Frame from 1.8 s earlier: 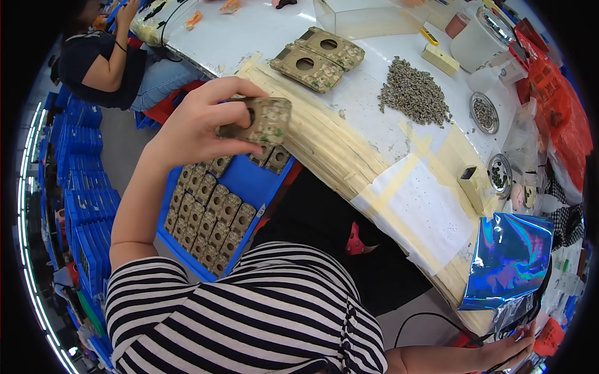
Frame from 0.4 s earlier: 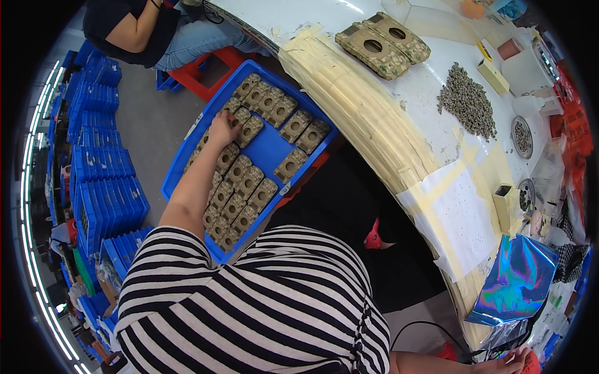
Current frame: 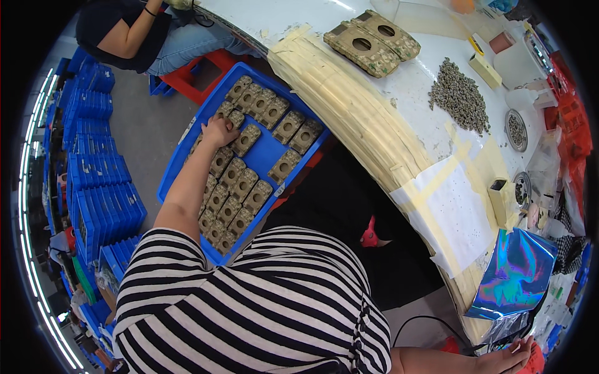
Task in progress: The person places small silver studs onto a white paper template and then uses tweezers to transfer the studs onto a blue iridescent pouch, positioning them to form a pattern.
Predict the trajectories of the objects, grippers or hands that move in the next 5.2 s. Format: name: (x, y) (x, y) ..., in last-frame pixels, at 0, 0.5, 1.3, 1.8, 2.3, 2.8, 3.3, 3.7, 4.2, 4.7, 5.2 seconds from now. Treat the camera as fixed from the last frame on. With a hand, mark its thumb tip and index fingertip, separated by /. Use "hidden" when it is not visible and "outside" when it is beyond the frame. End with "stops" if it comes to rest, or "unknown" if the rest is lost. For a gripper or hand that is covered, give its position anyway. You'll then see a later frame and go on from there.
bunch of camouflage toy tank hulls: (235, 125) (236, 128) (242, 134) (259, 144) (234, 122) (239, 123) (269, 143) (269, 141) (196, 94) (274, 9) (324, 9)
black tweezers: hidden hidden hidden hidden (491, 304) (487, 287) (498, 282) (498, 288) (498, 302) (495, 340) (464, 332)
left hand: (237, 135)/(228, 132) (239, 143)/(231, 135) (249, 154)/(239, 144) (262, 166)/(250, 156) (237, 135)/(228, 124) (240, 135)/(232, 125) (267, 169)/(260, 155) (266, 163)/(259, 149) (197, 105)/(184, 103) (261, 10)/outside (310, 32)/(316, 20)
right hand: (529, 355)/(528, 347) (528, 352)/(528, 344) (527, 363)/(532, 335) (521, 370)/(530, 339) (500, 300)/(506, 268) (500, 283)/(496, 260) (513, 283)/(510, 253) (514, 287)/(512, 259) (512, 303)/(513, 277) (504, 340)/(513, 320) (458, 310)/(471, 318)

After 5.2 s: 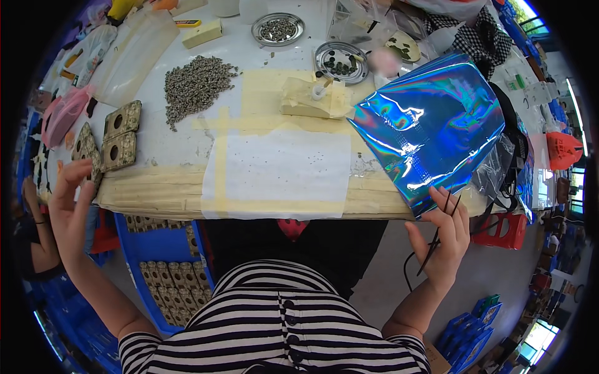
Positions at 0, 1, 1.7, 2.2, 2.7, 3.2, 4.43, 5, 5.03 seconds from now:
blue iridescent pouch: (431, 129) (431, 133) (433, 144) (428, 156) (428, 157) (426, 154) (378, 160) (370, 162) (369, 163)
black tweezers: (438, 234) (458, 228) (472, 237) (457, 249) (457, 249) (465, 248) (377, 227) (373, 223) (372, 223)
left hand: (89, 185)/(87, 172) (363, 248)/(377, 228) (396, 212)/(404, 187) (385, 196)/(392, 169) (378, 178)/(388, 157) (370, 163)/(387, 159) (302, 182)/(323, 169) (293, 179)/(316, 168) (293, 179)/(316, 168)
right hand: (408, 221)/(430, 215) (443, 200)/(458, 205) (455, 210)/(475, 216) (436, 233)/(456, 234) (437, 235)/(454, 234) (461, 233)/(462, 228) (333, 227)/(352, 182) (332, 217)/(351, 181) (332, 215)/(350, 182)

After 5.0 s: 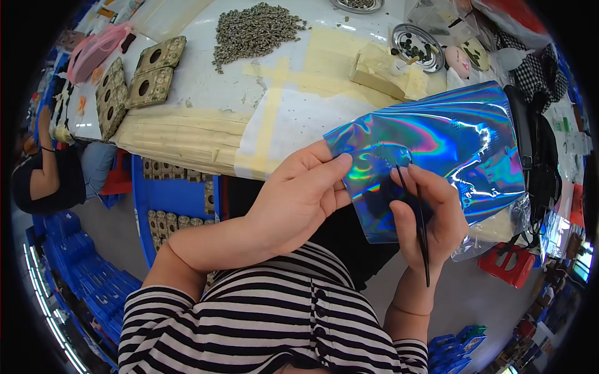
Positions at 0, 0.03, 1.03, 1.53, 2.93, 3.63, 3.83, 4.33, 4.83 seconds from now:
blue iridescent pouch: (431, 157) (430, 157) (432, 160) (432, 161) (474, 174) (476, 164) (475, 164) (472, 164) (478, 165)
black tweezers: (419, 223) (418, 222) (419, 222) (419, 222) hidden hidden hidden (534, 208) (460, 229)
left hand: (346, 154)/(372, 147) (346, 154)/(372, 147) (343, 151)/(370, 152) (345, 150)/(372, 148) (416, 175)/(436, 172) (406, 236)/(434, 216) (415, 233)/(440, 215) (418, 219)/(430, 206) (412, 222)/(426, 204)
right hand: (379, 205)/(406, 171) (378, 203)/(405, 172) (383, 197)/(397, 175) (384, 197)/(397, 175) (542, 150)/(547, 158) (535, 121)/(539, 125) (534, 119)/(538, 123) (546, 160)/(538, 144) (441, 203)/(455, 193)

